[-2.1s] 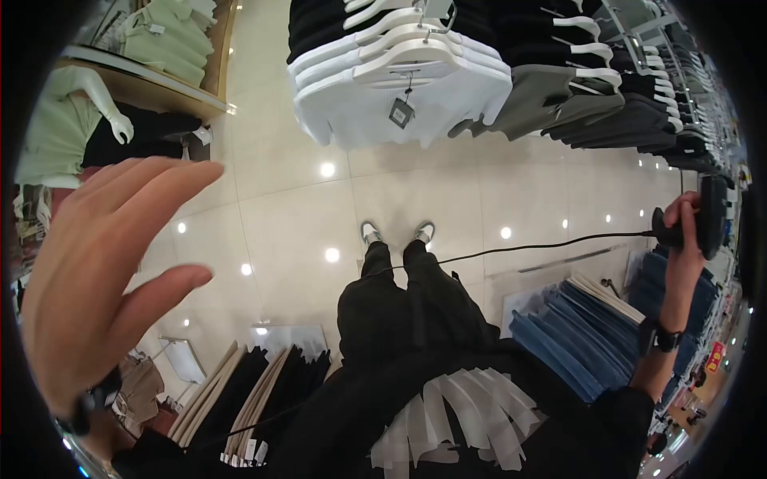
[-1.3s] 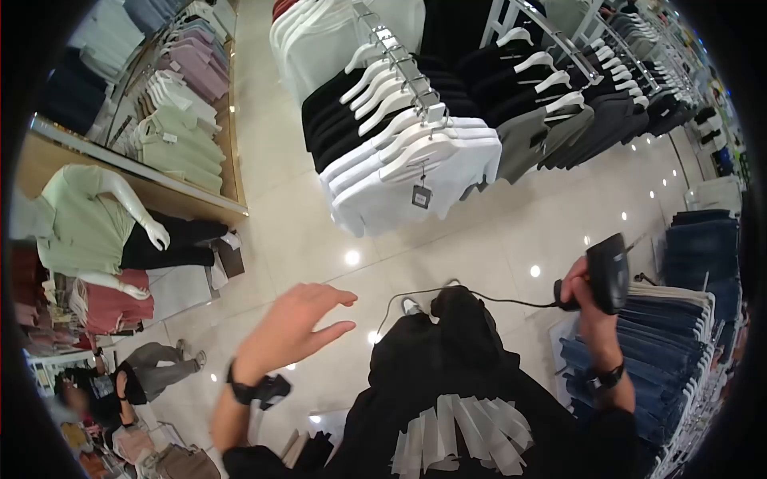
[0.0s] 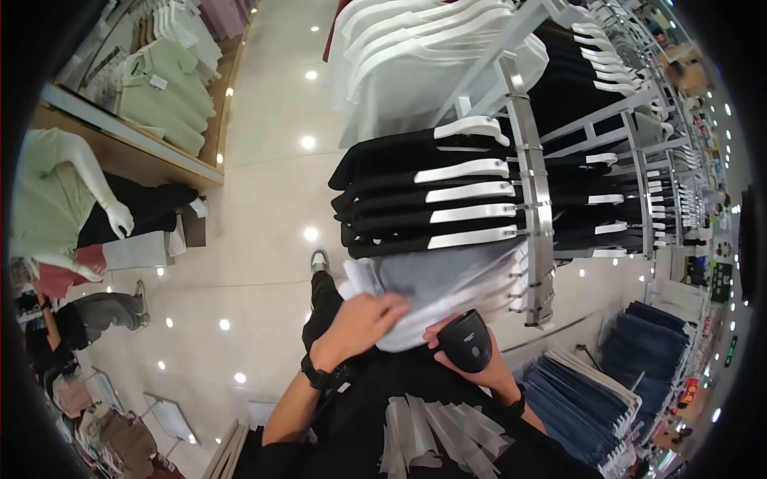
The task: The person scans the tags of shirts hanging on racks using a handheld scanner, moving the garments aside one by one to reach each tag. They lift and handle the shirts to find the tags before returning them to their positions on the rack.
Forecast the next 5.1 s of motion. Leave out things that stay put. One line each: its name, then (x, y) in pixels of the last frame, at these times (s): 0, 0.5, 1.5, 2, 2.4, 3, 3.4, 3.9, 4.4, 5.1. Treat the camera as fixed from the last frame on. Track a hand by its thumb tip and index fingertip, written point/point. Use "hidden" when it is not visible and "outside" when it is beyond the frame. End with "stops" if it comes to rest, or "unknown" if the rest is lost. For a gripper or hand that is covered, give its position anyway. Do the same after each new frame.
black handheld barcode scanner: (465, 341) (441, 313) (439, 332) (455, 330) (450, 321) (415, 245) (370, 184) (400, 120) (362, 72) (363, 31)
white shirt with black tag: (437, 321) (440, 281) stops
white shirt on hanger: (434, 305) (441, 254) stops
white shirt on hanger: (431, 275) (441, 229) stops
black shirt on hanger: (419, 243) (419, 243) (404, 248) (428, 286) (426, 269) (409, 249) stops
black shirt on hanger: (417, 220) (417, 220) (417, 220) (417, 220) (417, 220) (397, 214) (406, 227) stops
black shirt on hanger: (413, 200) (413, 200) (413, 200) (413, 200) (413, 200) (398, 188) (385, 177) (395, 191) (404, 206) (404, 206)
cream shirt on hanger: (419, 90) (419, 90) (419, 90) (419, 90) (419, 90) (419, 90) (419, 90) (419, 90) (419, 90) (432, 60)
left hand: (400, 311)/(400, 303) (370, 292)/(382, 268) (365, 249)/(365, 227) (409, 314)/(416, 285) (404, 302)/(409, 279) (345, 218)/(354, 201) (316, 182)/(324, 175) (314, 95)/(331, 65) (337, 61)/(357, 44) (348, 32)/(358, 26)
right hand: (432, 360)/(429, 336) (416, 305)/(412, 290) (419, 318)/(427, 299) (437, 321)/(432, 303) (435, 314)/(425, 296) (391, 228)/(386, 217) (350, 172)/(350, 168) (377, 108)/(390, 103) (337, 63)/(376, 52) (344, 30)/(385, 15)

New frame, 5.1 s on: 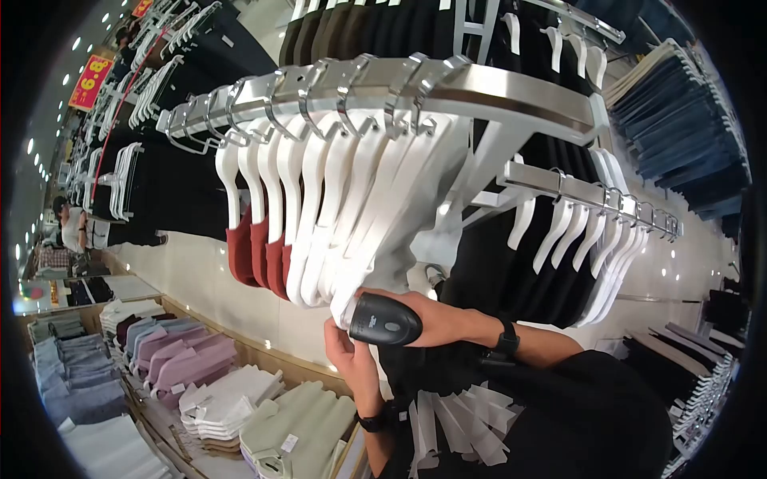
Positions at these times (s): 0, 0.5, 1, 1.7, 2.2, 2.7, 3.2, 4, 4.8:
black handheld barcode scanner: (385, 321) (359, 324) (398, 331) (409, 341) (479, 315) (474, 316) (407, 306) (434, 331) (398, 357)
cream shirt on hanger: (401, 222) (388, 227) (407, 254) (458, 263) (480, 251) (477, 251) (482, 262) (500, 259) (441, 252)
cream shirt on hanger: (372, 219) (372, 219) (372, 219) (421, 249) (450, 233) (452, 242) (469, 247) (488, 245) (417, 231)
cream shirt on hanger: (348, 219) (348, 219) (348, 219) (366, 239) (357, 224) (383, 236) (443, 251) (446, 246) (394, 244)
cream shirt on hanger: (324, 225) (324, 225) (324, 225) (324, 225) (308, 232) (331, 237) (389, 238) (338, 243) (371, 239)
cream shirt on hanger: (302, 234) (302, 234) (302, 234) (302, 234) (302, 234) (302, 234) (302, 234) (302, 263) (343, 267)
left hand: (361, 322)/(350, 308) (345, 308)/(344, 289) (362, 335)/(358, 299) (397, 339)/(399, 308) (349, 318)/(331, 284) (361, 322)/(319, 276) (378, 290)/(394, 258) (343, 357)/(304, 309) (362, 339)/(352, 297)
right hand: (383, 343)/(352, 287) (361, 340)/(335, 292) (387, 341)/(402, 291) (380, 371)/(392, 306) (439, 326)/(459, 275) (441, 324)/(465, 266) (368, 327)/(382, 282) (400, 338)/(415, 292) (370, 380)/(374, 333)

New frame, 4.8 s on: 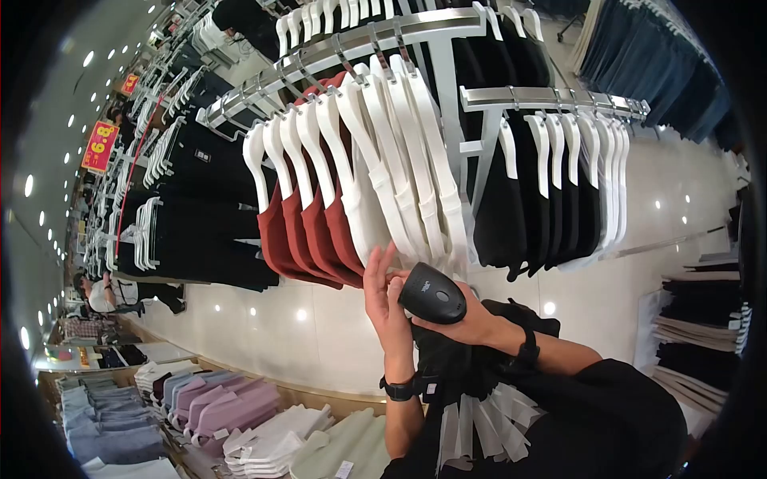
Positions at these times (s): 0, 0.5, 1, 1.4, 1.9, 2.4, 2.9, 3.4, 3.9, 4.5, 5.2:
black handheld barcode scanner: (433, 295) (425, 296) (433, 276) (421, 267) (415, 253) (413, 248) (416, 247) (421, 243) (428, 236) (426, 247) (404, 276)
cream shirt on hanger: (446, 192) (458, 194) (470, 194) (468, 193) (467, 183) (460, 185) (461, 183) (464, 186) (462, 181) (465, 187) (454, 182)
cream shirt on hanger: (425, 198) (437, 198) (449, 199) (448, 201) (446, 192) (442, 192) (444, 190) (445, 192) (446, 188) (450, 194) (436, 189)
cream shirt on hanger: (405, 200) (415, 200) (430, 202) (428, 204) (426, 193) (423, 194) (423, 190) (425, 190) (428, 184) (430, 193) (416, 194)
cream shirt on hanger: (383, 198) (390, 206) (408, 200) (406, 200) (403, 189) (400, 191) (401, 185) (403, 183) (406, 180) (409, 193) (396, 195)
cream shirt on hanger: (362, 216) (362, 218) (366, 212) (367, 211) (357, 205) (365, 210) (365, 210) (368, 202) (378, 206) (385, 210) (386, 199)
left hand: (392, 276)/(377, 247) (396, 278)/(363, 243) (416, 268)/(389, 233) (399, 266)/(389, 239) (352, 264)/(332, 249) unknown
right hand: (410, 327)/(404, 277) (402, 329)/(392, 276) (410, 307)/(399, 264) (401, 296)/(390, 261) (398, 282)/(389, 238) (394, 276)/(383, 232) (397, 274)/(388, 233) (404, 266)/(394, 223) (412, 256)/(395, 229) (408, 271)/(402, 247) (386, 311)/(370, 266)

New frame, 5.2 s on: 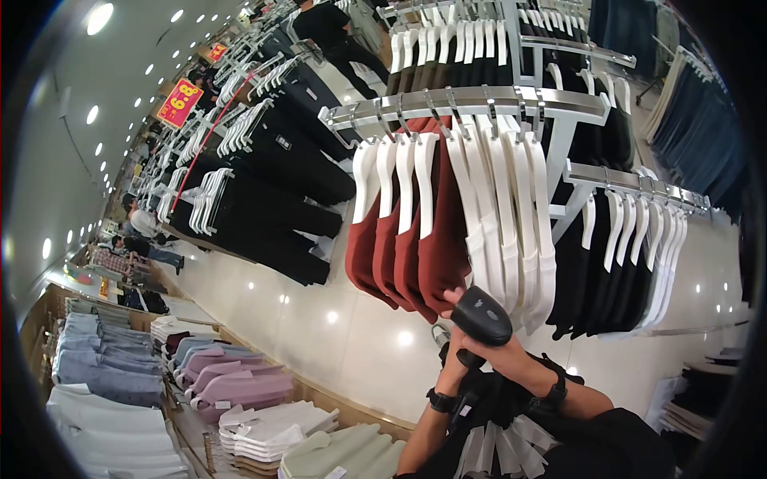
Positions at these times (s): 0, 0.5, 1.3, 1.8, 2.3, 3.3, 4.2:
black handheld barcode scanner: (482, 317) (466, 297) (501, 294) (501, 293) (500, 291) (471, 290) (437, 285)
cream shirt on hanger: (545, 245) (549, 244) (565, 245) (564, 243) (563, 244) (559, 261) (559, 261)
cream shirt on hanger: (529, 248) (534, 248) (550, 247) (549, 246) (548, 245) (543, 258) (543, 258)
cream shirt on hanger: (511, 248) (521, 247) (535, 246) (533, 245) (532, 244) (526, 255) (526, 255)
cream shirt on hanger: (494, 244) (507, 245) (521, 242) (519, 240) (518, 239) (508, 250) (508, 250)
cream shirt on hanger: (477, 242) (489, 244) (504, 235) (504, 233) (504, 233) (488, 244) (488, 244)
rust red shirt on hanger: (441, 251) (441, 251) (454, 228) (459, 224) (458, 232) (477, 217) (380, 197)
left hand: (478, 321)/(481, 310) (472, 333)/(472, 315) (420, 293)/(398, 270) (398, 286)/(394, 275) (420, 287)/(412, 277) (476, 302)/(475, 299) (451, 327)/(460, 314)
right hand: (459, 344)/(453, 301) (452, 320)/(456, 279) (477, 314)/(485, 271) (477, 312)/(483, 274) (476, 311)/(483, 275) (454, 308)/(461, 270) (419, 302)/(430, 271)

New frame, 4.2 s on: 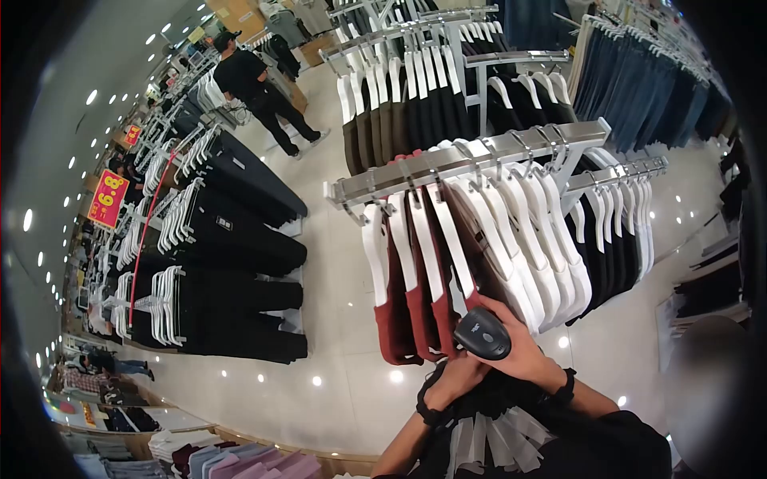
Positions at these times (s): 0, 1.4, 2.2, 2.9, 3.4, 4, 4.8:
black handheld barcode scanner: (483, 334) (508, 355) (465, 367) (470, 329) (512, 319) (487, 339) (482, 349)
rust red shirt on hanger: (473, 287) (477, 301) (464, 317) (460, 280) (477, 279) (475, 289) (474, 297)
rust red shirt on hanger: (445, 317) (438, 337) (431, 328) (415, 308) (413, 290) (436, 305) (443, 289)
rust red shirt on hanger: (418, 321) (418, 321) (418, 321) (418, 321) (418, 321) (418, 321) (418, 305)
left hand: (486, 360)/(489, 345) (440, 363)/(416, 345) (445, 361)/(421, 331) (424, 335)/(411, 315) (394, 329)/(395, 322) (446, 359)/(439, 327) (435, 366)/(426, 337)
right hand: (472, 356)/(470, 324) (481, 369)/(493, 331) (443, 388)/(447, 347) (446, 339)/(462, 308) (489, 324)/(494, 313) (463, 355)/(466, 335) (458, 364)/(473, 319)

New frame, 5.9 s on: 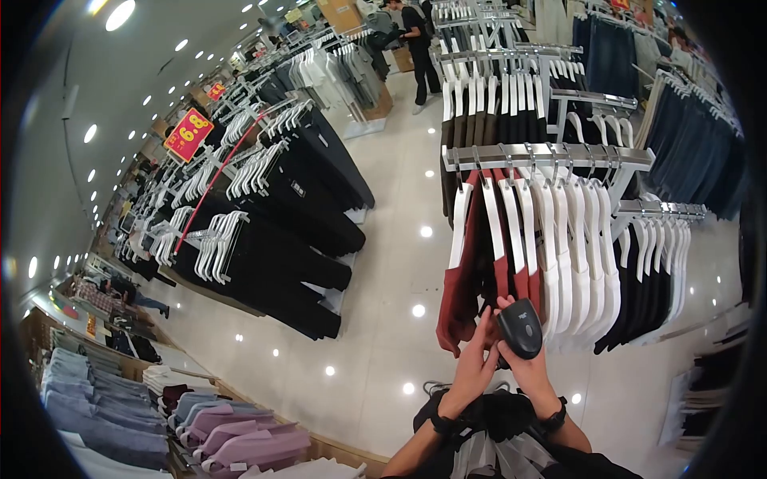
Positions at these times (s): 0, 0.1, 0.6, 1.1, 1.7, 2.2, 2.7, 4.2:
black handheld barcode scanner: (519, 329) (513, 335) (516, 320) (511, 326) (491, 351) (487, 356) (428, 244) (411, 161)
rust red shirt on hanger: (535, 281) (535, 281) (539, 285) (541, 290) (525, 184) stops
rust red shirt on hanger: (520, 281) (520, 281) (532, 280) (534, 291) (513, 190) stops
rust red shirt on hanger: (499, 281) (501, 281) (498, 277) (493, 286) (498, 195) stops
rust red shirt on hanger: (457, 293) (457, 293) (449, 285) (429, 279) (456, 256) (490, 252) (484, 245) (484, 245)
brown shirt on hanger: (448, 138) (448, 138) (448, 138) (448, 138) (448, 138) (448, 138) (448, 138) (418, 114)
brown shirt on hanger: (459, 132) (459, 132) (459, 132) (459, 132) (459, 132) (459, 132) (459, 132) (425, 114)
brown shirt on hanger: (470, 129) (470, 129) (470, 129) (470, 129) (470, 129) (470, 129) (470, 129) (436, 125)
left hand: (499, 345)/(485, 307) (497, 344)/(491, 310) (450, 340)/(437, 300) (411, 343)/(413, 307) (426, 309)/(439, 291) (488, 317)/(505, 293) (422, 238)/(436, 233) (423, 160)/(425, 138)
right hand: (498, 344)/(509, 303) (489, 353)/(499, 308) (491, 323)/(509, 299) (489, 320)/(508, 305) (474, 343)/(473, 352) (463, 345)/(472, 341) (413, 246)/(422, 233) (401, 162)/(427, 148)

